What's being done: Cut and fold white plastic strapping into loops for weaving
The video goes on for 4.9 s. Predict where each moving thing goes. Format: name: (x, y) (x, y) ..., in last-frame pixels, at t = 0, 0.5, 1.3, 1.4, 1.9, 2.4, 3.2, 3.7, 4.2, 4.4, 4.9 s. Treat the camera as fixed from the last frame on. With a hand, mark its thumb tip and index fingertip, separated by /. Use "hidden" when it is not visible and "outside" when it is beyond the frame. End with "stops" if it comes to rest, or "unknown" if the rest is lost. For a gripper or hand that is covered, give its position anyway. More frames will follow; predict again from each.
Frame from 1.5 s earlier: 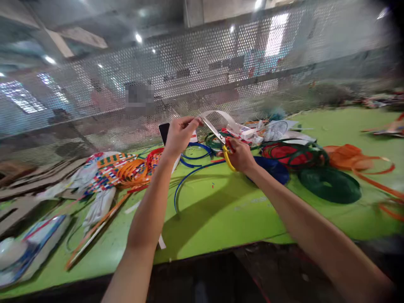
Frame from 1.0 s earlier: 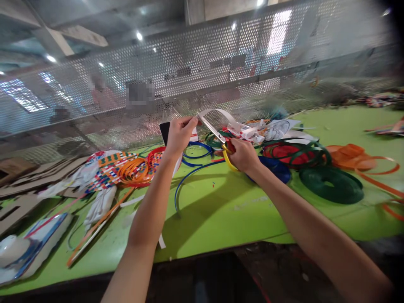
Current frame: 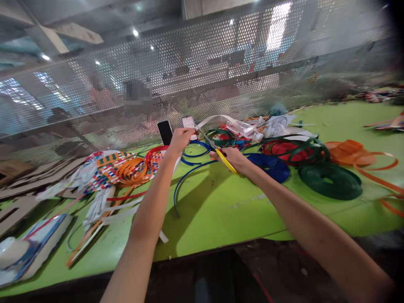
yellow and red handled scissors: (216, 151) (216, 149) (223, 162) (219, 165) stops
bundle of white and red strips: (138, 203) (136, 198) (131, 202) (133, 202) (136, 199) (148, 188) (194, 169) (201, 177) (203, 176) (203, 177) (209, 182)
long white plastic strap: (219, 117) (221, 115) (274, 117) (280, 118) (306, 119) (276, 115) (257, 147) (262, 146) (264, 147) stops
left hand: (195, 129)/(197, 136) (196, 125)/(195, 135) (192, 129)/(193, 135) (193, 129)/(194, 136) (197, 129)/(198, 137) (203, 124)/(204, 133) (208, 120)/(212, 124) (210, 129)/(217, 127) stops
right hand: (209, 154)/(221, 161) (211, 151)/(223, 160) (222, 165)/(225, 164) (229, 152)/(228, 151) (283, 140)/(282, 140) (254, 130)/(248, 130) (207, 133)/(206, 142) (212, 134)/(217, 139) (214, 134)/(217, 138) (214, 134)/(216, 138) (214, 137)/(217, 143)

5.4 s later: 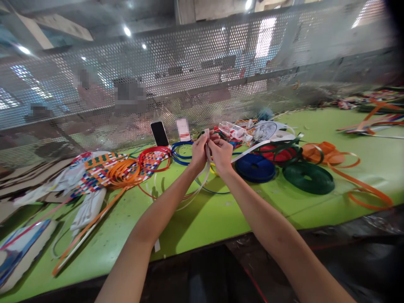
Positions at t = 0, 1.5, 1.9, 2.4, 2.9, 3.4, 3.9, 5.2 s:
bundle of white and red strips: (202, 183) (193, 179) (202, 189) (211, 185) (201, 177) (179, 143) (169, 141) (169, 145)
long white plastic strap: (256, 146) (246, 148) (245, 151) (242, 151) (242, 151) (242, 152) (244, 151) (256, 149)
left hand: (207, 133)/(213, 132) (192, 126)/(198, 129) (185, 122)/(190, 126) (161, 120)/(166, 121) (157, 121)/(164, 125) (121, 117)/(125, 117) (105, 127)/(112, 124) (97, 130)/(104, 129)
right hand: (208, 139)/(209, 145) (192, 151)/(195, 157) (199, 152)/(197, 155) (196, 159)/(190, 151) (192, 159)/(191, 164) (194, 156)/(192, 161) (207, 155)/(205, 160) unknown

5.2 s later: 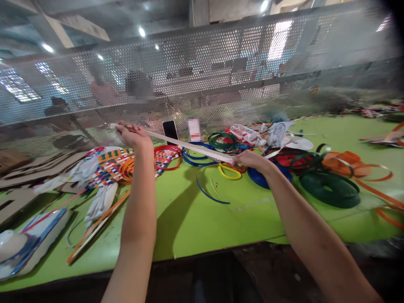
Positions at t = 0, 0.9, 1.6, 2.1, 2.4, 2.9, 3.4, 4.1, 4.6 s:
bundle of white and red strips: (182, 144) (181, 145) (188, 168) (202, 179) (209, 172) (202, 174) (214, 178) (209, 165) (197, 155)
long white plastic strap: (273, 154) (268, 152) (207, 163) (238, 157) (240, 164) (235, 188) (242, 158) (243, 158) hidden
left hand: (115, 126)/(122, 125) (113, 129)/(118, 128) (132, 101)/(139, 106) (156, 102)/(162, 102) (149, 108)/(155, 112) (173, 106)/(179, 112) (158, 110)/(160, 113) (155, 116)/(156, 118) (146, 117)/(145, 119)

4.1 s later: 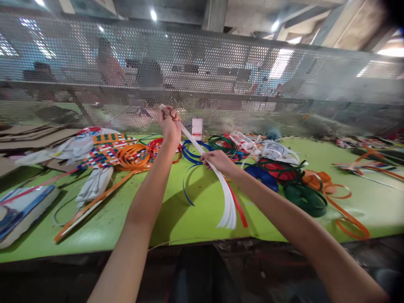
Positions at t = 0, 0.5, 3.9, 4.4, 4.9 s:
bundle of white and red strips: (211, 164) (201, 153) (177, 153) (173, 152) (163, 173)
left hand: (167, 108)/(170, 110) (158, 107)/(157, 108) unknown
right hand: (203, 154)/(201, 161) (204, 161)/(205, 165) (225, 164)/(225, 169) (221, 168)/(217, 170) (214, 173)/(210, 174)

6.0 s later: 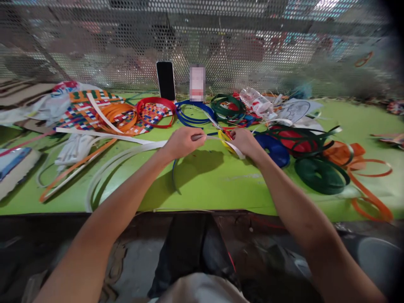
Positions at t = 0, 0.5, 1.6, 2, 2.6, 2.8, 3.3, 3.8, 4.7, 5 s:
yellow and red handled scissors: (223, 135) (224, 131) (220, 146) (213, 141) (209, 144) (208, 145) (206, 148) (203, 146) (238, 135) (238, 135)
bundle of white and red strips: (145, 146) (136, 142) (126, 145) (128, 147) (129, 147) (129, 147) (130, 146) (131, 147) (136, 159) (140, 155)
long white plastic strap: (235, 149) (222, 131) (202, 121) (209, 128) (209, 129) (209, 129) (205, 132) (215, 159) stops
left hand: (204, 139)/(203, 143) (196, 119)/(192, 128) (179, 105)/(180, 117) (184, 111)/(186, 118) (183, 110)/(185, 120) (183, 110)/(185, 120) (184, 112)/(186, 120) (187, 118)/(187, 125) (198, 123)/(195, 133) (199, 130)/(202, 133)
right hand: (226, 142)/(232, 141) (215, 137)/(219, 132) (208, 147)/(216, 141) (206, 148)/(215, 145) (201, 150)/(215, 150) (201, 150)/(214, 150) (202, 147)/(215, 151) (206, 147)/(220, 155) (220, 122)/(217, 117) (200, 132)/(192, 125)

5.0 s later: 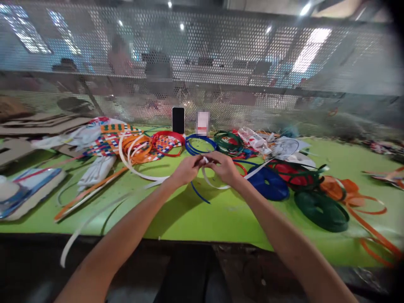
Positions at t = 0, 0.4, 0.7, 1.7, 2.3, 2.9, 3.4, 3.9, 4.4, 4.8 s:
bundle of white and red strips: (154, 179) (152, 176) (153, 170) (191, 120) (191, 126) (193, 128) (212, 143) (218, 150) (214, 152) (211, 155)
long white plastic strap: (218, 187) (218, 187) (218, 187) (218, 187) (218, 187) (204, 176) (213, 179) (211, 184) (209, 183) (211, 176)
left hand: (206, 160)/(208, 162) (205, 167)/(206, 168) (206, 168)/(208, 163) (173, 139)/(175, 147) (187, 143)/(191, 151) (191, 143)/(191, 155) (204, 156)/(200, 163) (214, 162)/(208, 169) (211, 159)/(211, 168) (209, 158)/(210, 164)
right hand: (206, 162)/(200, 156) (206, 167)/(207, 165) (208, 166)/(211, 167) (230, 153)/(231, 153) (200, 178)/(201, 182) (196, 178)/(196, 172) (231, 146)/(224, 155) (241, 140)/(226, 149) (209, 163)/(209, 162) (201, 169)/(206, 165)

